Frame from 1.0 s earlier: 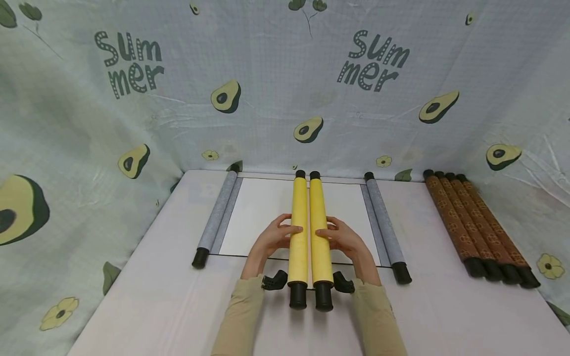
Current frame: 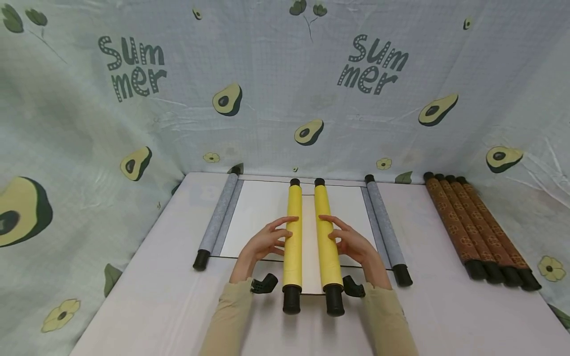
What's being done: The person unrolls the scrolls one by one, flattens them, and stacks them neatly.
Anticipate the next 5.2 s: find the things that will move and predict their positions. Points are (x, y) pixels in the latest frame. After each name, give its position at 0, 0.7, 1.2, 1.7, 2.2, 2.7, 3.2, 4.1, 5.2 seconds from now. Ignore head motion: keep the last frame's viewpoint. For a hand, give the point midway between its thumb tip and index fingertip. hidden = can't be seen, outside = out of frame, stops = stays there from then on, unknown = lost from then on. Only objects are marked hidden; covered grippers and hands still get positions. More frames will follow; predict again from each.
left hand: (292, 226) (294, 226) (294, 228) (291, 229) (290, 226) (284, 230) (280, 231) (278, 234) (271, 234)
right hand: (320, 226) (317, 230) (321, 231) (325, 233) (325, 232) (330, 233) (329, 237) (332, 239) (341, 239)

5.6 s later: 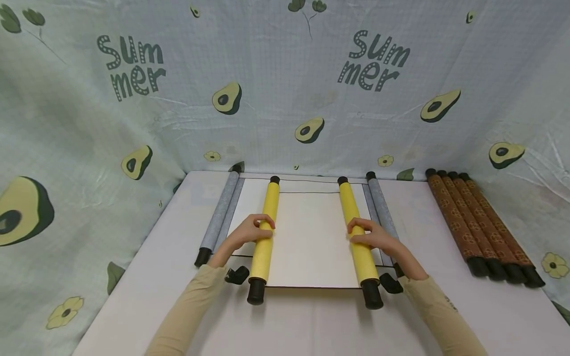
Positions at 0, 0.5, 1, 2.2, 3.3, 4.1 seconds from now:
left hand: (269, 232) (267, 232) (265, 228) (260, 227) (257, 227) (253, 226)
right hand: (345, 236) (347, 236) (351, 234) (355, 232) (358, 232) (363, 233)

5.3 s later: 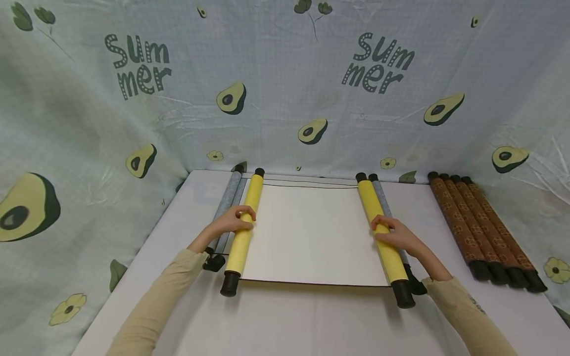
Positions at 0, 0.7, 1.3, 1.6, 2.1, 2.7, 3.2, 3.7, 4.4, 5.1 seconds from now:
left hand: (251, 223) (248, 222) (248, 224) (245, 223) (243, 223) (242, 224) (240, 223) (241, 223) (236, 222) (234, 221)
right hand: (369, 232) (373, 232) (378, 233) (380, 233) (384, 233) (389, 233) (392, 232) (396, 232) (401, 234) (407, 234)

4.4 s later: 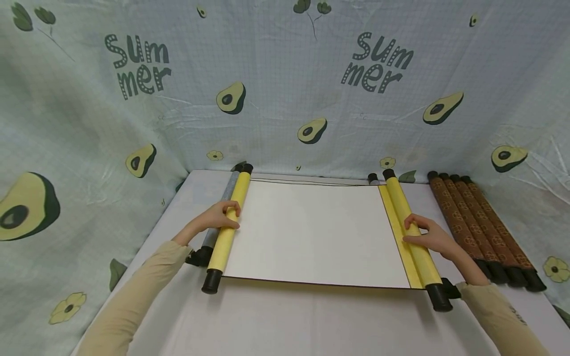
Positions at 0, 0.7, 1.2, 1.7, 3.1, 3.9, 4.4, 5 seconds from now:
left hand: (235, 221) (233, 220) (234, 220) (231, 219) (224, 223) (225, 220) (225, 218) (226, 205)
right hand: (400, 233) (406, 233) (407, 232) (410, 232) (414, 238) (416, 242) (416, 240) (416, 228)

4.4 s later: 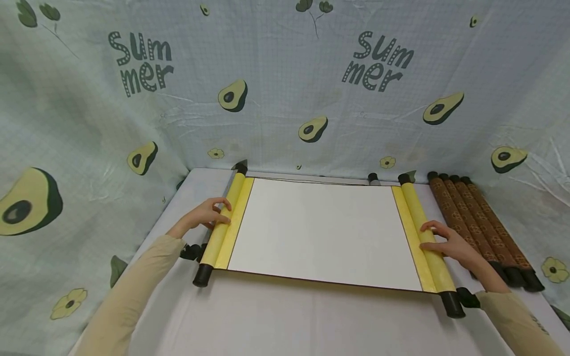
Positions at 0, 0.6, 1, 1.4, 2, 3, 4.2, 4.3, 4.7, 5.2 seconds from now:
yellow scroll with black end caps: (324, 229) (323, 222) (324, 218) stops
left hand: (227, 216) (227, 202) (229, 202) (233, 201) (233, 202) (238, 208) (232, 251) stops
right hand: (416, 237) (416, 225) (415, 225) (414, 222) (408, 221) (404, 223) (413, 269) stops

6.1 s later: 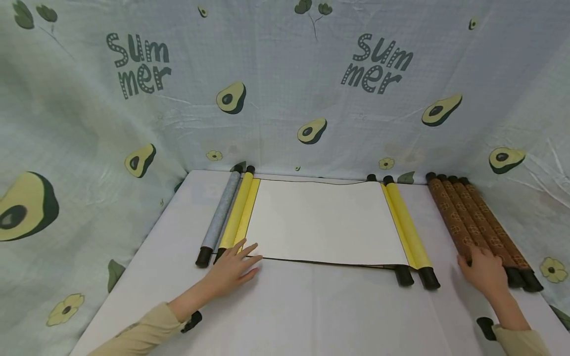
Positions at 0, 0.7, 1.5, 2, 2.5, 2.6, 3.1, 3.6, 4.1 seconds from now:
brown patterned scroll with black end caps: (460, 223) (460, 223) (460, 223) (459, 225) (458, 227) (458, 228) (459, 230) (444, 224) (424, 214)
left hand: (256, 265) (287, 278) (287, 282) (284, 282) (278, 283) stops
right hand: (461, 253) (459, 243) (465, 243) (464, 246) (457, 249) (457, 249) (464, 250) (453, 248) (437, 239)

